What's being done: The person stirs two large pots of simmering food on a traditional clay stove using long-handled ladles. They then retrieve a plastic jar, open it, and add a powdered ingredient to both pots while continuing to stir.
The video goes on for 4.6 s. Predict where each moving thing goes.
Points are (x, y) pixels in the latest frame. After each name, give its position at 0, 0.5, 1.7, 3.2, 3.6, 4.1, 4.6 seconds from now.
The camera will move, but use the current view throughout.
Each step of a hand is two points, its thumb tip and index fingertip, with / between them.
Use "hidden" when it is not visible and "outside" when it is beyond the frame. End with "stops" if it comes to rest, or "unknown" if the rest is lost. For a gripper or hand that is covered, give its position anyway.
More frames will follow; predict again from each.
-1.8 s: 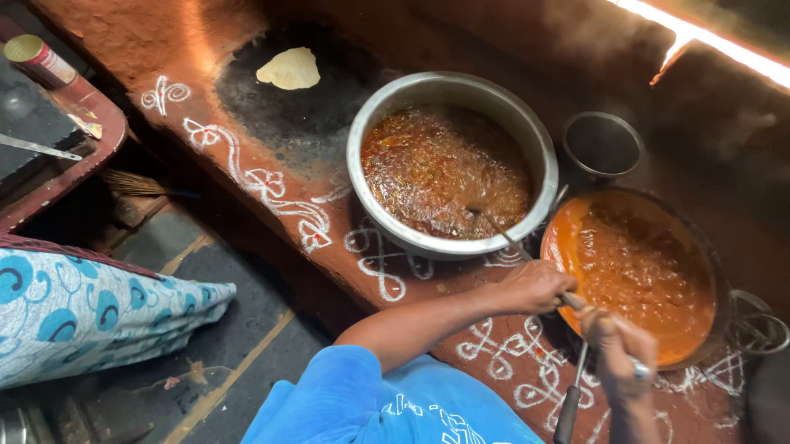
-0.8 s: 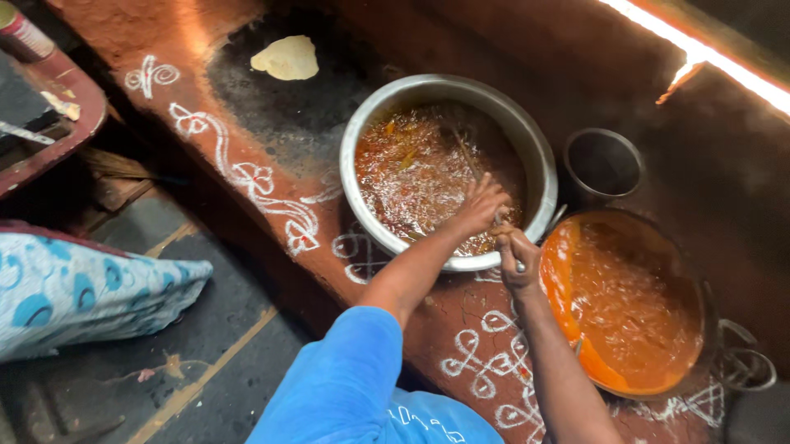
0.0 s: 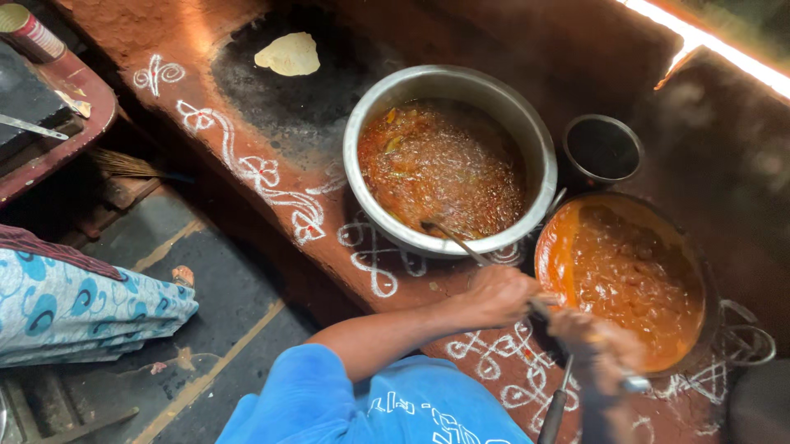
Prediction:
long all-steel ladle: (475, 255) (455, 189) (467, 144) (434, 158) (431, 186) (428, 158) (485, 220)
left hand: (538, 302)/(530, 300) (488, 223)/(482, 219) (493, 168)/(489, 167) (449, 184)/(445, 174) (461, 223)/(457, 222) (456, 187)/(447, 188) (516, 256)/(512, 257)
right hand: (596, 336)/(586, 359) (484, 243)/(479, 256) (489, 174)/(484, 186) (421, 198)/(427, 203) (463, 226)/(461, 239) (447, 198)/(442, 202) (547, 272)/(534, 282)

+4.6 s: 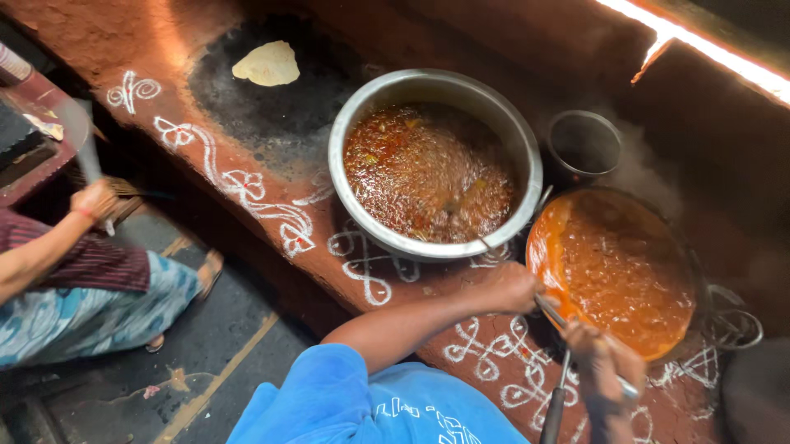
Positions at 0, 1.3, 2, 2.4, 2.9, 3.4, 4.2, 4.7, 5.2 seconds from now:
long all-steel ladle: (496, 255) (501, 212) (411, 188) (463, 183) (440, 228) (452, 189) (425, 203) (482, 178) (487, 229)
left hand: (540, 299)/(534, 298) (560, 247)/(547, 249) (453, 213)/(452, 208) (491, 216)/(484, 210) (493, 269)/(475, 271) (488, 225)/(478, 224) (469, 238)/(466, 239) (521, 202)/(511, 202) (564, 245)/(557, 238)
right hand: (601, 344)/(579, 355) (593, 239)/(578, 259) (464, 235)/(454, 235) (479, 233)/(473, 234) (514, 296)/(499, 297) (485, 246)/(475, 249) (487, 255)/(475, 269) (517, 216)/(506, 222) (637, 206)/(629, 253)

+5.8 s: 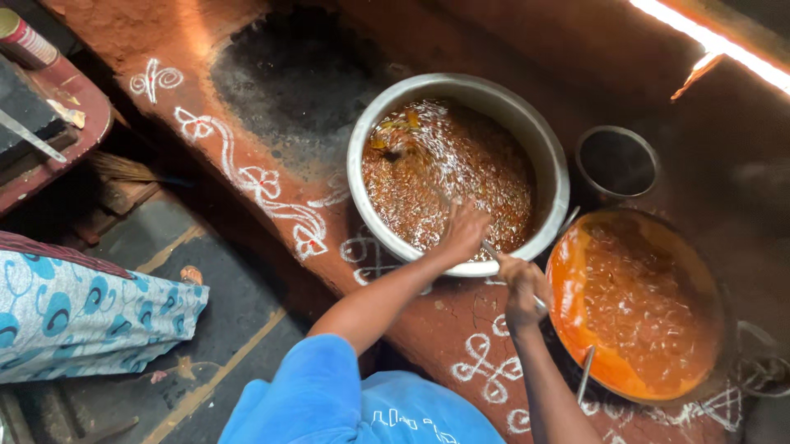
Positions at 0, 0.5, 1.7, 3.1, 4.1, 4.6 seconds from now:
long all-steel ladle: (446, 202) (541, 220) (501, 219) (545, 256) (499, 169) (576, 257)
left hand: (488, 230)/(486, 231) (580, 253)/(570, 247) (547, 268)/(525, 266) (593, 303)/(573, 303) (543, 204)/(538, 198) (641, 298)/(605, 289)
right hand: (530, 271)/(513, 285) (588, 286)/(574, 285) (569, 303)/(548, 297) (676, 353)/(640, 359) (578, 236)/(557, 246) (720, 322)/(685, 338)

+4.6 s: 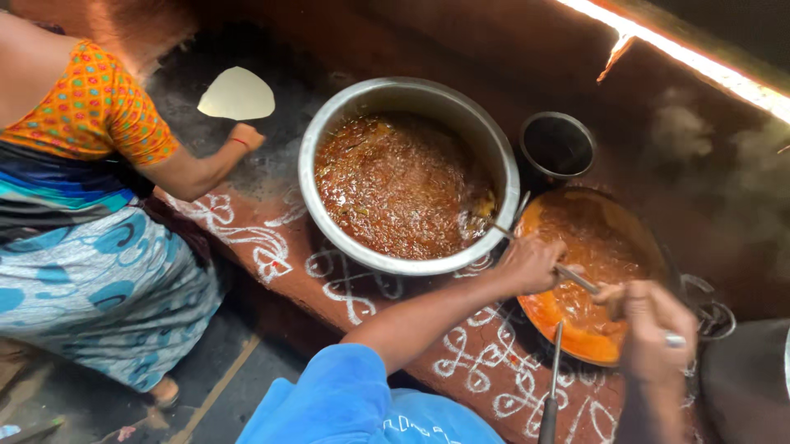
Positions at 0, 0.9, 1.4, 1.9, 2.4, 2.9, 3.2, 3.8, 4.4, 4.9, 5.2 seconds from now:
long all-steel ladle: (518, 242) (442, 199) (481, 273) (444, 209) (517, 214) (450, 278) (404, 245) (499, 228) (431, 250) (491, 290) (455, 312)
left hand: (580, 271)/(550, 267) (473, 224)/(463, 215) (532, 307)/(526, 305) (490, 233)/(474, 235) (570, 240)/(552, 238) (513, 300)/(518, 300) (457, 272)/(449, 272) (523, 274)/(535, 256) (462, 290)/(467, 289) (511, 327)/(508, 318) (474, 366)/(481, 356)
right hand: (635, 282)/(611, 301) (484, 262)/(475, 269) (657, 362)/(642, 395) (514, 263)/(500, 282) (595, 254)/(578, 273) (654, 325)/(632, 356) (519, 314)/(503, 331) (551, 314)/(539, 306) (510, 356)/(489, 355) (531, 403)/(521, 419) outside

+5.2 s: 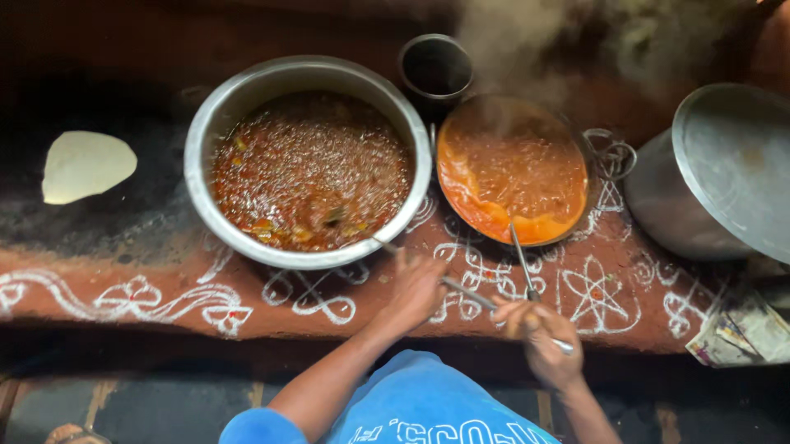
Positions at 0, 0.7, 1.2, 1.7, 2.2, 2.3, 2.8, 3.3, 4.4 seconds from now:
long all-steel ladle: (401, 254) (367, 176) (423, 210) (323, 231) (379, 172) (399, 174) (361, 239) (379, 184) (340, 201)
left hand: (440, 288)/(442, 276) (388, 184)/(381, 168) (462, 238)/(464, 215) (380, 233)/(376, 224) (410, 183)/(406, 165) (436, 198)/(433, 187) (431, 245)/(416, 251) (422, 213)/(414, 197) (373, 256)/(375, 248)
right hand: (531, 319)/(517, 336) (401, 236)/(405, 242) (518, 257)/(503, 266) (443, 264)/(435, 282) (424, 229)/(418, 227) (454, 242)/(444, 243) (482, 285)/(469, 297) (443, 262)/(437, 269) (385, 283)/(376, 273)

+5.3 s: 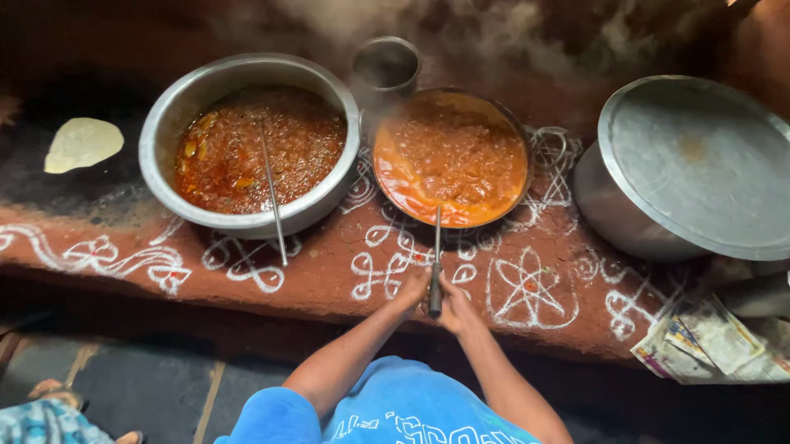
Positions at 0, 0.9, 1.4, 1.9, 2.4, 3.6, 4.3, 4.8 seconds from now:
ladle with black handle: (437, 237) (479, 224) (513, 222) (526, 197) (528, 168) (523, 232) (493, 244) (480, 238)
left hand: (432, 264)/(438, 274) (395, 317)/(397, 325) (364, 344)/(364, 354) (362, 375)/(361, 389) (352, 396)/(356, 413) (359, 408)/(363, 424) (352, 409)/(356, 422) (344, 414)/(349, 429)
right hand: (433, 269)/(424, 274) (498, 322)/(492, 305) (523, 328)/(525, 317) (551, 305)/(563, 281) (570, 251)/(570, 220) (564, 300)/(562, 272) (539, 299)/(530, 287) (537, 293)/(521, 288)

